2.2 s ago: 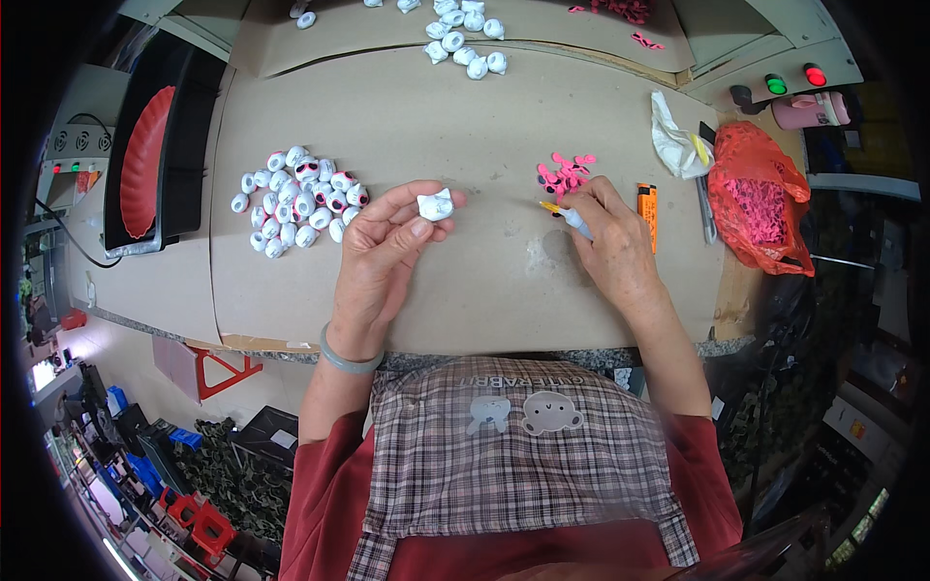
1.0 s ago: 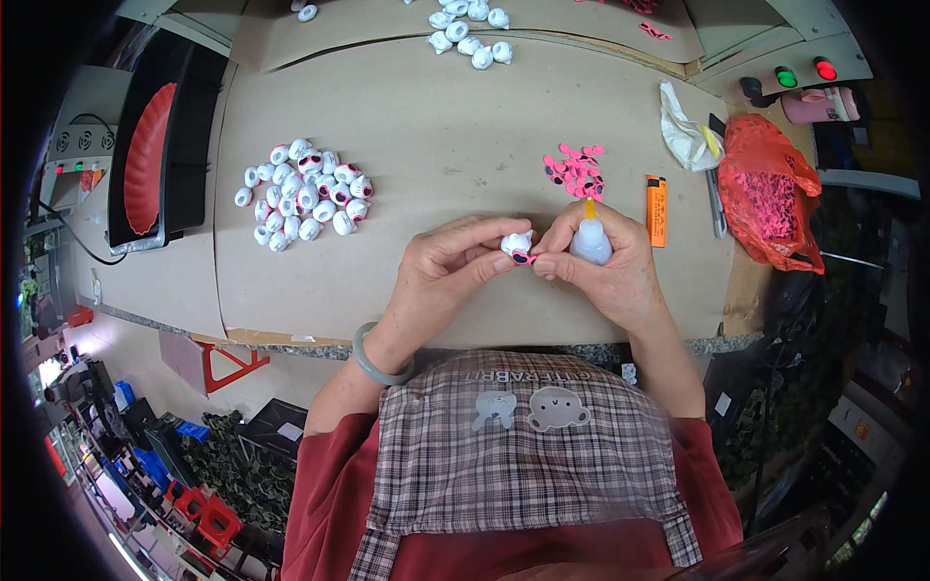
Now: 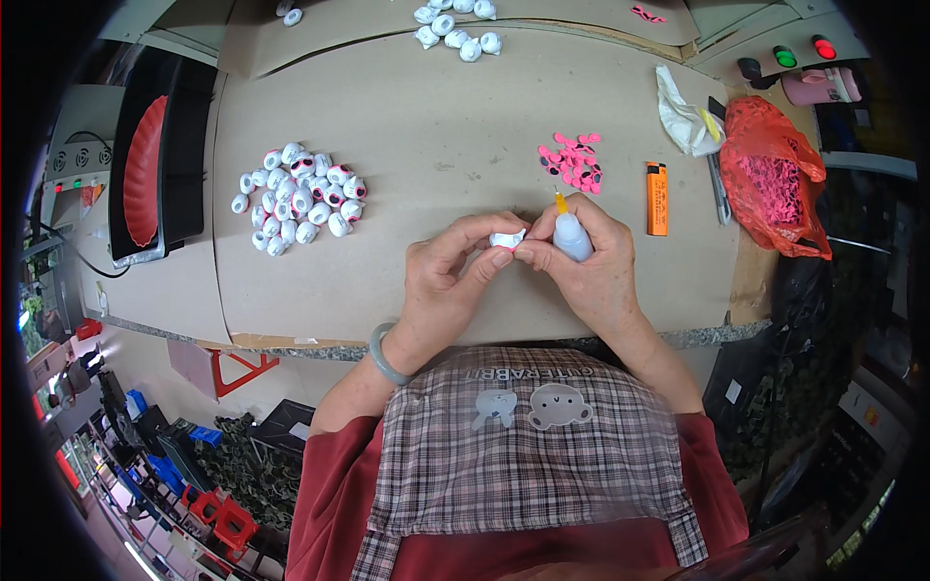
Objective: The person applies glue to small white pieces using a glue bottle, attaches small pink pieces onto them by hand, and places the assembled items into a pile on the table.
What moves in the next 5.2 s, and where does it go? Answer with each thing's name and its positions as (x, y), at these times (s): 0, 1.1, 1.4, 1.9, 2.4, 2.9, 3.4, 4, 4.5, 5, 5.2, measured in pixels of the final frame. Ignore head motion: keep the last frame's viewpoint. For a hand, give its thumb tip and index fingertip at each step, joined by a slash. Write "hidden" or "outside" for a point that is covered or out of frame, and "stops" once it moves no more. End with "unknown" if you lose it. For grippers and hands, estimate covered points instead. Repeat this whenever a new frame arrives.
glue bottle with yellow nozzle: (571, 234) (567, 253) (625, 209) (684, 130) (566, 242) (584, 214) (733, 159) (708, 180) (657, 192) (651, 200) (650, 205)
small white plastic piece: (507, 240) (508, 248) (497, 247) (507, 237) (525, 261) (541, 281) (428, 222) hidden hidden hidden hidden
small pink and black piece: (509, 250) (506, 257) (505, 259) (507, 250) (508, 241) (532, 282) (420, 227) hidden hidden hidden hidden
white wiping cloth: (682, 118) (682, 118) (682, 118) (642, 98) (506, 262) (511, 213) (690, 123) stops
small white plastic piece: (469, 49) (469, 49) (469, 49) (469, 49) (469, 49) (469, 49) (469, 49) (469, 49) (469, 49) (479, 53) (485, 75)
left hand: (509, 253)/(515, 224) (505, 267)/(507, 231) (491, 265)/(497, 226) (492, 248)/(513, 213) (504, 253)/(510, 220) (533, 288)/(550, 256) (431, 241)/(432, 204) (268, 191)/(255, 162) (449, 80)/(457, 49) (476, 64)/(477, 44) (489, 71)/(491, 51)
right hand: (518, 249)/(543, 234) (518, 258)/(523, 237) (571, 223)/(577, 186) (666, 132)/(670, 109) (544, 260)/(529, 232) (538, 240)/(546, 217) (716, 142)/(730, 129) (675, 168)/(682, 156) (634, 211)/(626, 167) (629, 216)/(622, 182) (626, 225)/(619, 197)

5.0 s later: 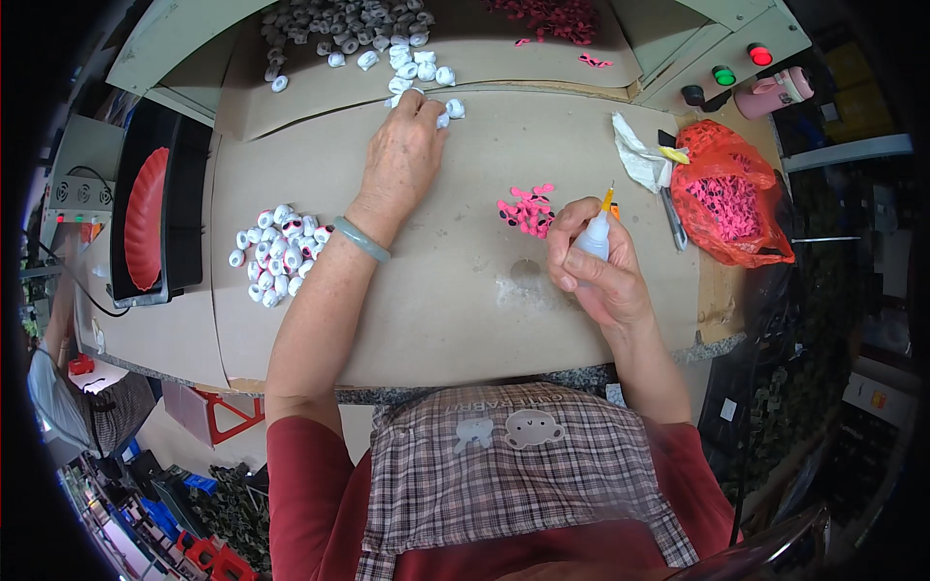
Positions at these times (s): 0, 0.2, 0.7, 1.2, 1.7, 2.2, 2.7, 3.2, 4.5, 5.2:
glue bottle with yellow nozzle: (591, 240) (591, 244) (581, 262) (558, 267) (545, 270) stops
small white plastic piece: (442, 119) (447, 141) (463, 214) (462, 258) (465, 288) (469, 299) (465, 295) (462, 291) (468, 299) (465, 299)
left hand: (441, 130)/(440, 110) (452, 135)/(453, 117) (469, 233)/(472, 196) (467, 271)/(480, 228) (504, 308)/(500, 288) (498, 299)/(493, 293) (492, 297)/(489, 292) (495, 298)/(484, 289) (493, 293)/(488, 289) (491, 302)/(488, 298)
right hand: (572, 257)/(565, 227) (571, 265)/(564, 241) (551, 284)/(532, 252) (533, 292)/(516, 264) (517, 295)/(513, 263) (508, 290)/(508, 264) (502, 293)/(503, 266) (508, 289)/(508, 260) (505, 288)/(512, 264) (507, 294)/(510, 268)

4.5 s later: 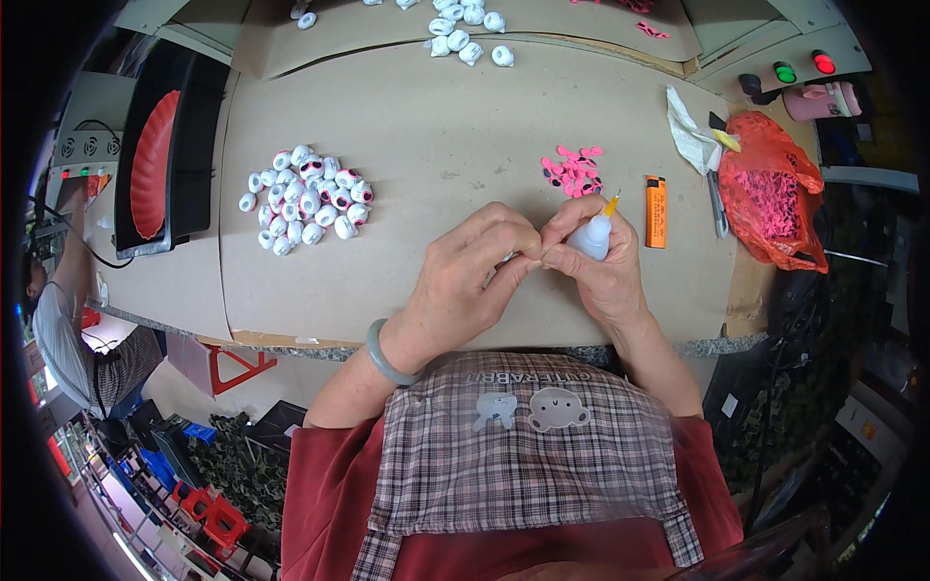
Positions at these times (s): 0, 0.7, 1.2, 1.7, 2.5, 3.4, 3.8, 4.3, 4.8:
glue bottle with yellow nozzle: (590, 237) (588, 237) (586, 238) (591, 236) (584, 234) (584, 237) (583, 237) (598, 249) (593, 269)
small white plastic piece: (507, 259) (502, 258) (505, 258) (507, 258) (511, 265) (509, 269) (509, 271) (488, 254) (488, 250)
left hand: (534, 255)/(531, 249) (530, 265)/(529, 259) (528, 261)/(533, 258) (538, 260)/(533, 253) (542, 267)/(536, 258) (537, 272)/(534, 265) (541, 273)/(537, 263) (522, 269)/(512, 262) (518, 260)/(515, 251)
right hand: (547, 251)/(557, 225) (548, 257)/(555, 230) (544, 257)/(551, 232) (551, 260)/(560, 232) (552, 264)/(559, 232) (551, 269)/(559, 240) (552, 269)/(560, 240) (546, 265)/(558, 245) (542, 255)/(546, 242)

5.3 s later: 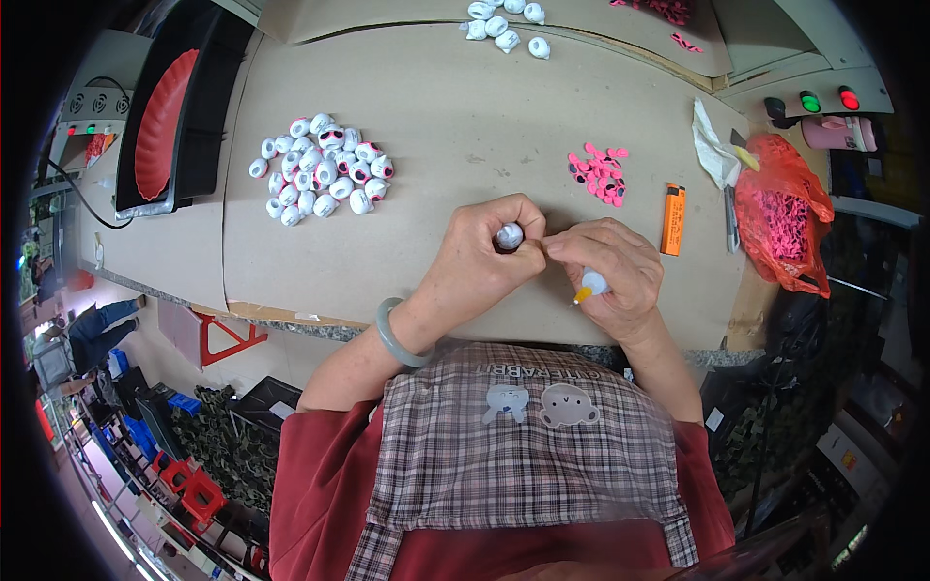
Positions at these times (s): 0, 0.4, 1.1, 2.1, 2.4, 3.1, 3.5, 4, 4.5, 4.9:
glue bottle with yellow nozzle: (591, 285) (609, 254) (625, 250) (616, 236) (613, 233) (603, 245) (601, 244) (600, 249) (614, 279) (611, 299)
small white plastic piece: (509, 235) (514, 233) (518, 296) (535, 249) (531, 244) (519, 237) (512, 233) (517, 244) (522, 256) (523, 257)
left hand: (528, 248)/(535, 249) (532, 254)/(537, 251) (552, 316)/(538, 315) (532, 274)/(552, 228) (525, 259)/(545, 227) (528, 256)/(539, 247) (524, 253)/(535, 243) (529, 251)/(538, 245) (543, 250)/(543, 248) (549, 254)/(547, 255)
right hand: (560, 253)/(559, 243) (556, 250)/(571, 233) (590, 263)/(602, 239) (600, 253)/(596, 226) (590, 254)/(590, 226) (553, 261)/(565, 242) (549, 256)/(564, 238) (546, 256)/(565, 245) (554, 261)/(576, 259) (560, 271)/(573, 267)

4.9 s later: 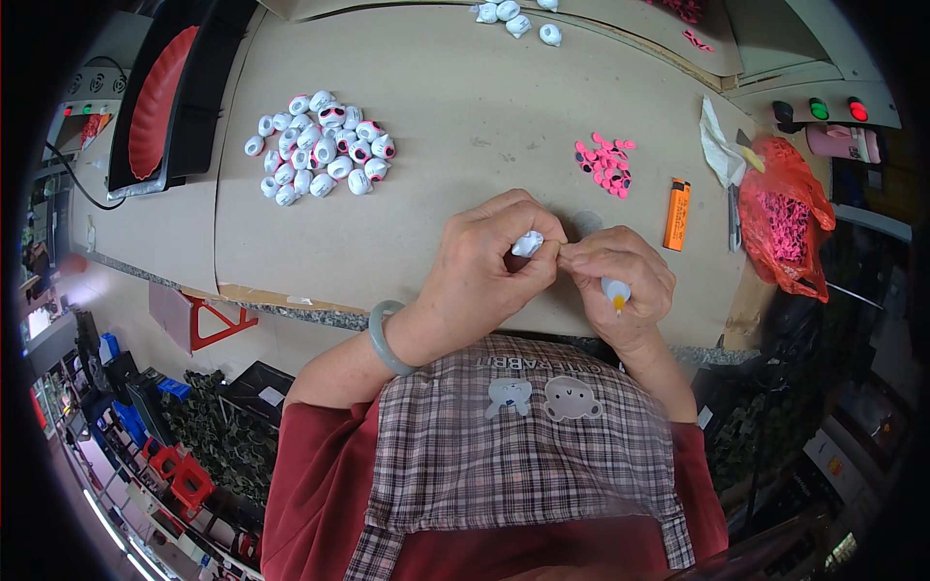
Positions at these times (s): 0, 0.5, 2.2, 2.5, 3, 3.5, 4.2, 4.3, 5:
glue bottle with yellow nozzle: (616, 290) (634, 263) (621, 255) (630, 256) (643, 264) (626, 246) (630, 273) (631, 287) (606, 351)
small white plastic piece: (527, 244) (538, 250) hidden hidden (537, 235) (532, 228) (522, 260) (520, 265) (510, 297)
left hand: (554, 242)/(552, 243) (545, 246)/(561, 240) (536, 247)/(552, 240) (538, 237)/(554, 232) (560, 250)/(558, 244) (548, 250)/(555, 239) (536, 259)/(555, 249) (538, 260)/(555, 256) (539, 289)/(553, 285)
right hand: (564, 260)/(578, 256) (569, 257)/(593, 249) (563, 254)/(582, 241) (566, 250)/(590, 239) (576, 254)/(598, 245) (574, 249)/(586, 229) (565, 267)/(587, 254) (565, 271)/(587, 262) (561, 307)/(571, 305)

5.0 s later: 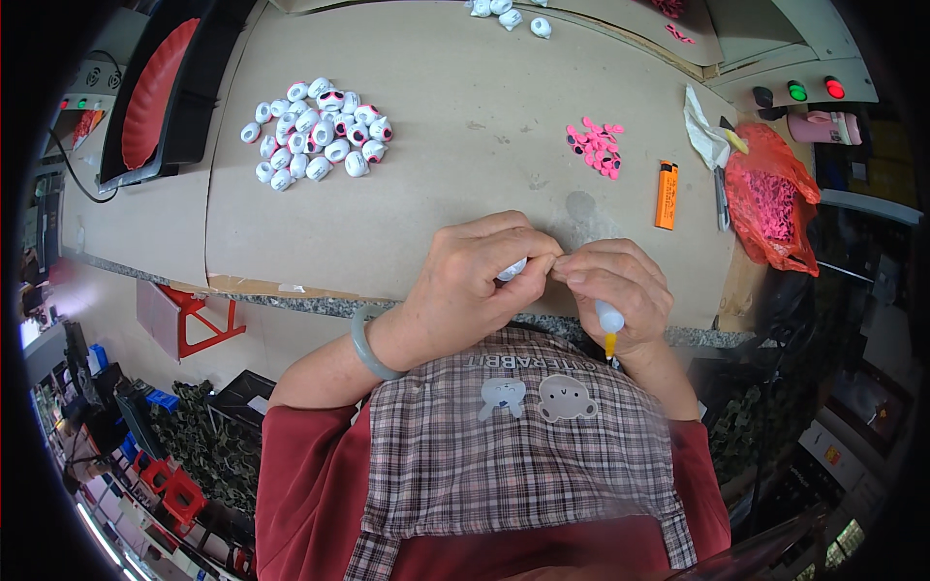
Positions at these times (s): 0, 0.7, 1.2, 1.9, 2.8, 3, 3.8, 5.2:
glue bottle with yellow nozzle: (609, 318) (634, 264) (619, 263) (616, 287) (619, 252) (620, 251) (622, 255) (604, 225)
small white plastic piece: (510, 269) (519, 254) hidden hidden hidden hidden hidden (538, 242)
left hand: (539, 260)/(552, 255) (538, 253)/(561, 234) (526, 252)/(543, 246) (537, 248)/(533, 250) (533, 244)/(548, 238) (533, 241)/(548, 238) (535, 229)/(546, 228) (560, 235)/(571, 225)
right hand: (560, 278)/(572, 271) (570, 261)/(595, 249) (559, 262)/(577, 248) (553, 262)/(575, 254) (565, 253)/(583, 237) (564, 252)/(581, 237) (558, 248)/(581, 236) (586, 236)/(587, 205)

